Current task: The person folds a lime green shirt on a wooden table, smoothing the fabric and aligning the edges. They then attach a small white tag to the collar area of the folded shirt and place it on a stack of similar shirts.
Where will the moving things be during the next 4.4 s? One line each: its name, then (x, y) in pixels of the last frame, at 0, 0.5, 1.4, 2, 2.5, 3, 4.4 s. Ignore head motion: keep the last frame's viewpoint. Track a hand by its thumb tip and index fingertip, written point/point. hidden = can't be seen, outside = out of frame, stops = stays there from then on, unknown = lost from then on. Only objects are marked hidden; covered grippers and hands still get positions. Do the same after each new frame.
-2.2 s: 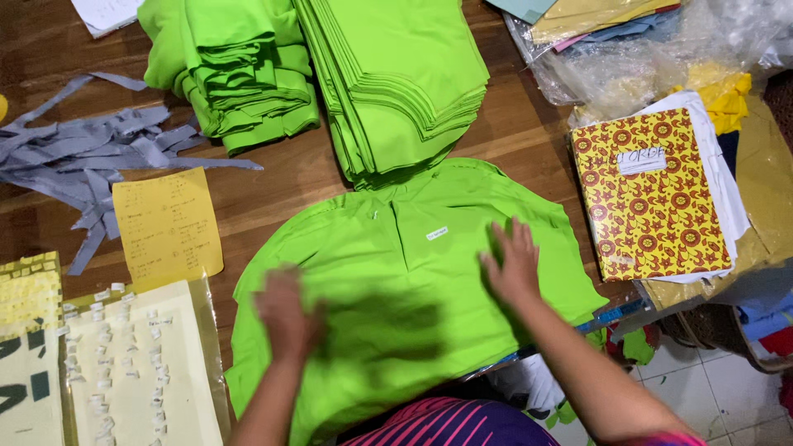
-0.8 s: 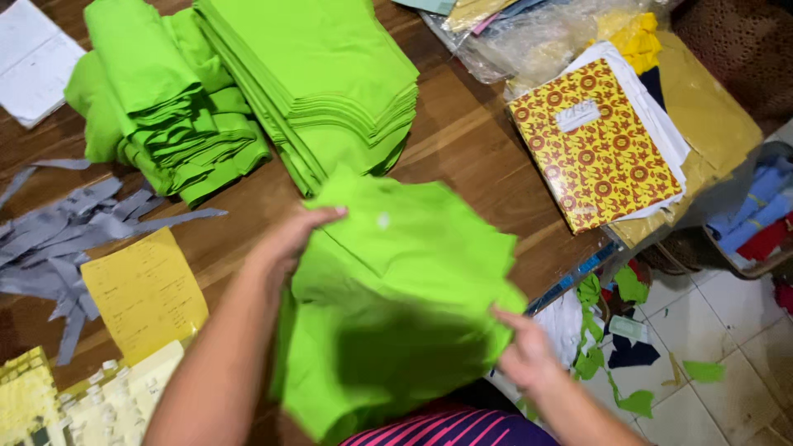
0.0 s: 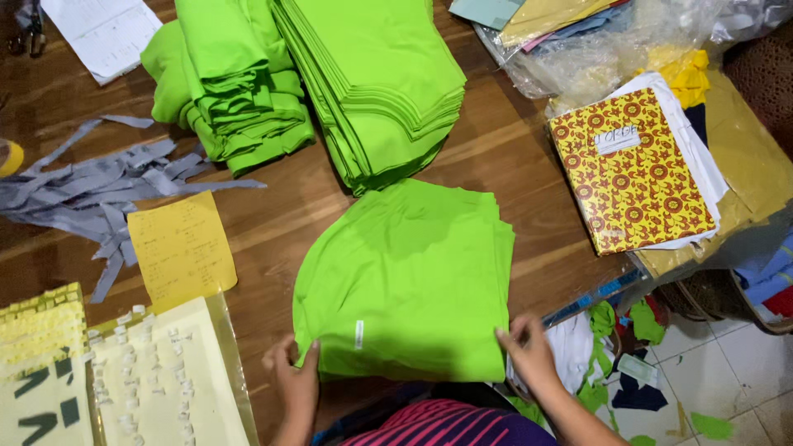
lime green fabric bundle with white label: (406, 285) (404, 285) (400, 325) (404, 293) (387, 273) (432, 272) (554, 174)
left hand: (321, 347)/(301, 347) (372, 286)/(325, 254) (337, 370)/(340, 350) (346, 332)/(333, 321) (260, 279)/(259, 262) (395, 323)/(390, 305) (365, 313)/(375, 308)
right hand: (496, 336)/(501, 331) (466, 292)/(506, 260) (488, 349)/(485, 319) (416, 363)/(389, 317) (427, 301)/(406, 266) (420, 350)/(398, 295) (360, 90)/(346, 65)

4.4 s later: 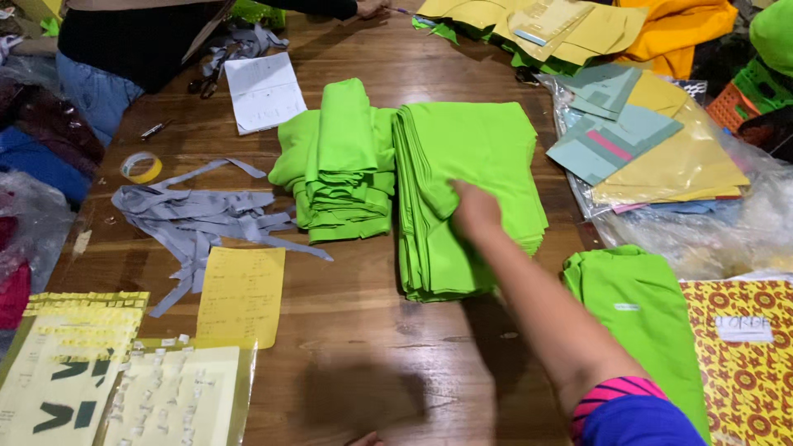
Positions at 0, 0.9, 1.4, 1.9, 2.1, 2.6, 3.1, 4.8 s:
stack of lime green shirt panels: (471, 192) (499, 389) outside outside outside outside outside (384, 439)
left hand: (384, 418)/(396, 416) (472, 286)/(477, 272) outside outside outside outside outside outside
right hand: (453, 207)/(447, 181) outside outside outside (532, 350)/(479, 341) outside outside outside/(430, 425)

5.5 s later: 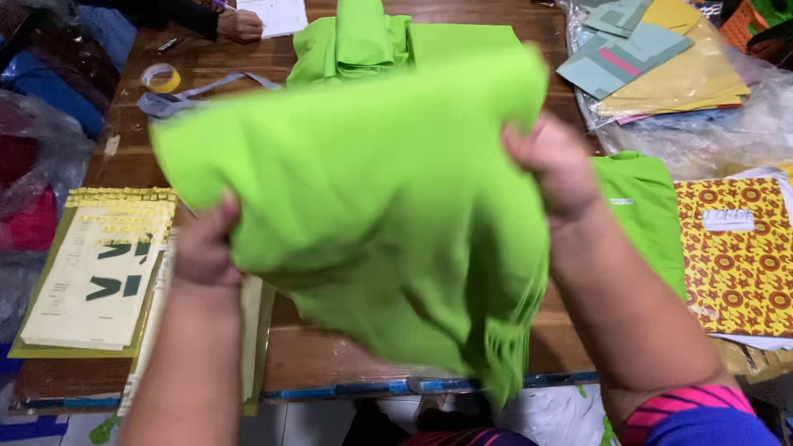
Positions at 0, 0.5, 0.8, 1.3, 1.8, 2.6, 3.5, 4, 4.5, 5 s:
stack of lime green shirt panels: (378, 198) (394, 290) (396, 305) (393, 303) (392, 296) (390, 303) (377, 300) (383, 306) (384, 308) (366, 276)
left hand: (272, 217)/(298, 200) (340, 336)/(346, 331) (337, 341)/(358, 346) (347, 343)/(339, 316) (344, 351)/(342, 342) (338, 374)/(340, 366) (317, 343)/(319, 346) (327, 356)/(322, 352) (329, 355)/(317, 347) (323, 380)/(309, 384)
right hand: (494, 136)/(478, 103) (469, 329)/(458, 298) (455, 319)/(444, 322) (431, 282)/(428, 271) (437, 302)/(441, 297) (427, 372)/(432, 365) (442, 354)/(437, 342) (445, 372)/(437, 359) (447, 330)/(453, 305) (355, 290)/(360, 252)

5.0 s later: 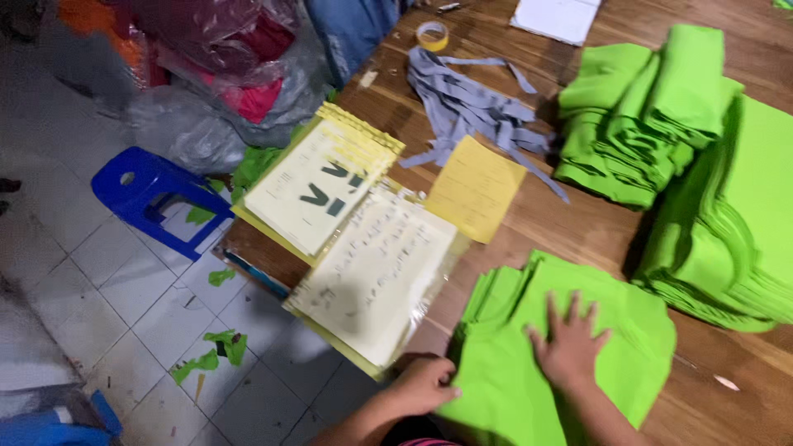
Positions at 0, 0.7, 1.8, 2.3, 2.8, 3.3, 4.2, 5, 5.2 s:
stack of lime green shirt panels: (558, 353) (558, 353) (558, 353) (558, 353) (558, 353) (576, 370) (594, 374) (614, 382) (614, 381)
plastic sleeve with yellow stickers: (317, 183) (316, 185) (264, 155) (428, 276) (427, 286) (419, 283) stops
plastic sleeve with white stickers: (378, 275) (376, 273) (339, 228) stops
left hand: (458, 397)/(444, 392) (262, 211)/(238, 210) (166, 216)/(164, 193) (356, 310)/(354, 295) (364, 347)/(363, 350) (320, 345)/(310, 337) (523, 352)/(525, 314) (514, 368)/(508, 370) (516, 369)/(509, 370)
right hand: (527, 334)/(550, 300) (417, 345)/(440, 297) (327, 227)/(313, 208) (463, 308)/(482, 283) (465, 310)/(476, 289) (601, 388)/(666, 394) (619, 335)/(608, 314) (513, 405)/(530, 384) (520, 395)/(533, 390)

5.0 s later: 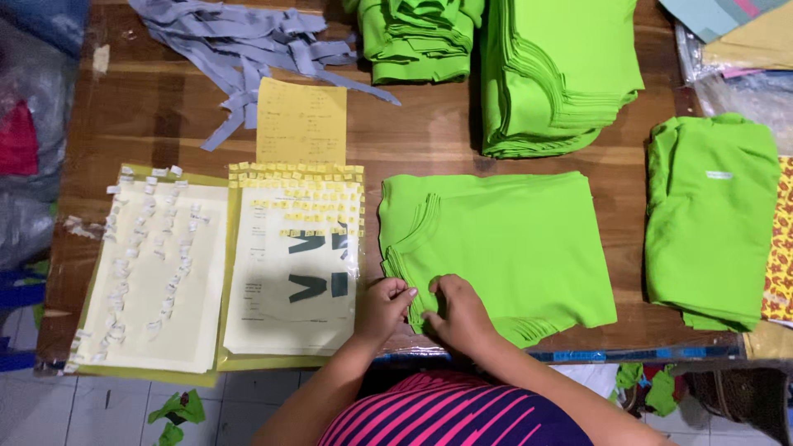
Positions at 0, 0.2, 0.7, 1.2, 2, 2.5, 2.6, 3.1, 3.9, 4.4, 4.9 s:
small yellow sticker: hidden hidden hidden hidden hidden hidden hidden hidden (359, 172) (434, 248) (443, 254)
left hand: (414, 295)/(410, 299) (415, 295)/(412, 298) (410, 297)/(407, 300) (437, 308)/(435, 264) (437, 308)/(413, 249) (432, 308)/(413, 254) (432, 313)/(412, 254) (435, 307)/(413, 256) (435, 308)/(414, 252) (436, 309)/(411, 250) (422, 286)/(401, 241)
right hand: (428, 325)/(433, 299) (428, 316)/(436, 304) (467, 274)/(466, 270) (530, 207)/(542, 187) (401, 196)/(401, 195) (365, 176)/(349, 181) (364, 179)/(347, 183) (365, 173)/(357, 176) (377, 176)/(372, 176) (439, 252)/(443, 256) (446, 254)/(452, 249)

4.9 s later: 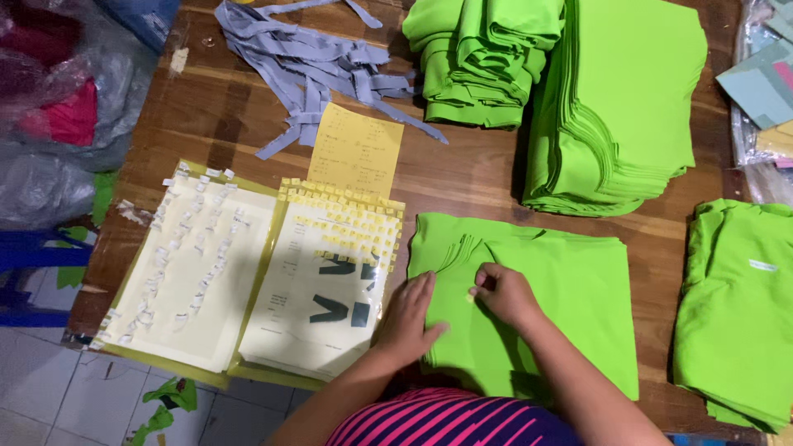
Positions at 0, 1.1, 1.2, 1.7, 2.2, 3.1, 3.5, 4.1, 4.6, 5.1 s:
small yellow sticker: hidden (398, 209) (408, 218) (451, 304) (469, 278) (476, 276) (471, 286) (463, 300) hidden hidden
left hand: (448, 328)/(433, 279) (427, 301)/(427, 289) (430, 297)/(426, 289) (442, 302)/(440, 301) (444, 306)/(438, 289) (459, 311)/(443, 311) (433, 298)/(423, 302) (430, 298)/(421, 298) (431, 297)/(421, 297) (425, 301)/(420, 298)
right hand: (474, 298)/(481, 294) (405, 219)/(403, 218) (414, 223)/(413, 220) (448, 312)/(477, 281) (461, 306)/(477, 284) (464, 305)/(485, 283) (559, 279)/(579, 260) (469, 306)/(472, 303) (413, 241)/(408, 234) (402, 230)/(400, 230)

